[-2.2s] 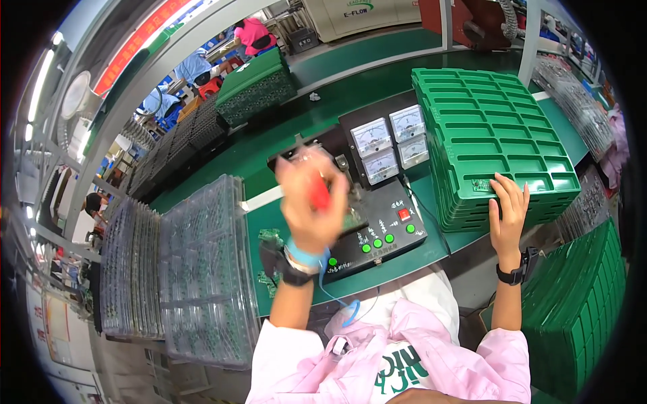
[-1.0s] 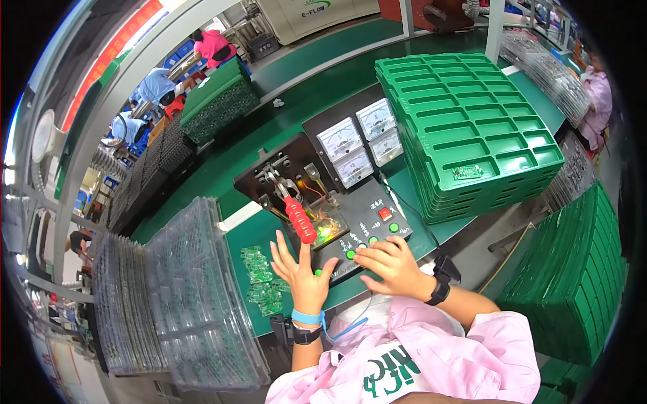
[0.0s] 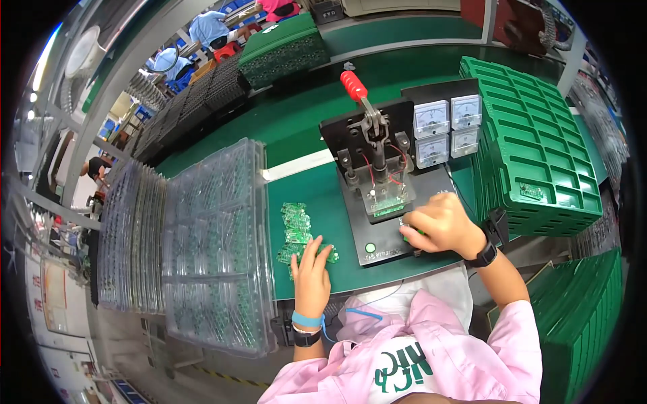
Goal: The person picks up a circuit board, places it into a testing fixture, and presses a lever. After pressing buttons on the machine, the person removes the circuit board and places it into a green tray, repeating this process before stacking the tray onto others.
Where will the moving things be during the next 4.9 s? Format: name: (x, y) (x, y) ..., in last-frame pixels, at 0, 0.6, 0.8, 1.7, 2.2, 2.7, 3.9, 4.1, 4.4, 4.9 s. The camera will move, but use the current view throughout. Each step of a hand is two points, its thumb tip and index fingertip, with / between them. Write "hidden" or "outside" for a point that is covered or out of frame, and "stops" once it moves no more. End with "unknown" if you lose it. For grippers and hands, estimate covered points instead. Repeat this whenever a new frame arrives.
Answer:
small green circuit board: (387, 207) hidden hidden (521, 171) (527, 171) stops
small green circuit board: (326, 257) (323, 238) (356, 216) (382, 205) (391, 206) (391, 206) (391, 206) (391, 206) (392, 210) (468, 204)
small green circuit board: hidden hidden hidden hidden hidden hidden hidden (327, 243) (328, 249) (360, 231)
left hand: (323, 262)/(329, 245) (323, 238)/(311, 223) (352, 236)/(341, 210) (412, 253)/(393, 202) (405, 163)/(385, 116) (377, 229)/(370, 209) (335, 247)/(327, 229) (328, 252)/(328, 239) (323, 251)/(327, 239) (361, 231)/(368, 217)
right hand: (412, 213)/(399, 199) (414, 224)/(421, 221) (513, 170)/(515, 166) (530, 172)/(530, 168) (538, 171)/(537, 162) (463, 248)/(460, 223) (397, 176)/(395, 141) (415, 221)/(403, 204) (406, 222)/(398, 207) (482, 203)/(480, 197)

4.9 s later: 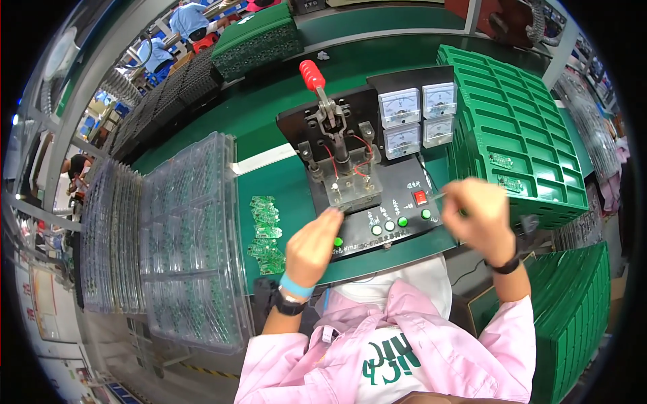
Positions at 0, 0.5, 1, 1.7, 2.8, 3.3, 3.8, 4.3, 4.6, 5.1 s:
red-handled clamp lever: (311, 75) (311, 75) (352, 178) (311, 75) stops
small green circuit board: (437, 196) (512, 143) (511, 145) (511, 145) (511, 145) (511, 145) hidden hidden hidden hidden
small green circuit board: (322, 226) (365, 197) (365, 197) (365, 197) (352, 200) (435, 164) (508, 132) (506, 125) (502, 129) (499, 123)
small green circuit board: hidden hidden hidden hidden (264, 213) (263, 214) (265, 210) (308, 204) (340, 199) (349, 195)
left hand: (325, 225)/(332, 211) (372, 233)/(375, 207) (370, 218)/(372, 192) (347, 219)/(329, 192) (258, 221)/(264, 210) (262, 223)/(267, 210) (271, 217)/(267, 204) (347, 230)/(354, 212) (341, 219)/(348, 204) (371, 228)/(366, 201)
right hand: (453, 195)/(449, 189) (522, 149)/(519, 140) (450, 227)/(443, 207) (393, 256)/(384, 235) (375, 211)/(360, 192) (364, 222)/(366, 216) (509, 140)/(510, 134) (510, 133)/(510, 127) (500, 138)/(505, 129) (485, 153)/(491, 128)

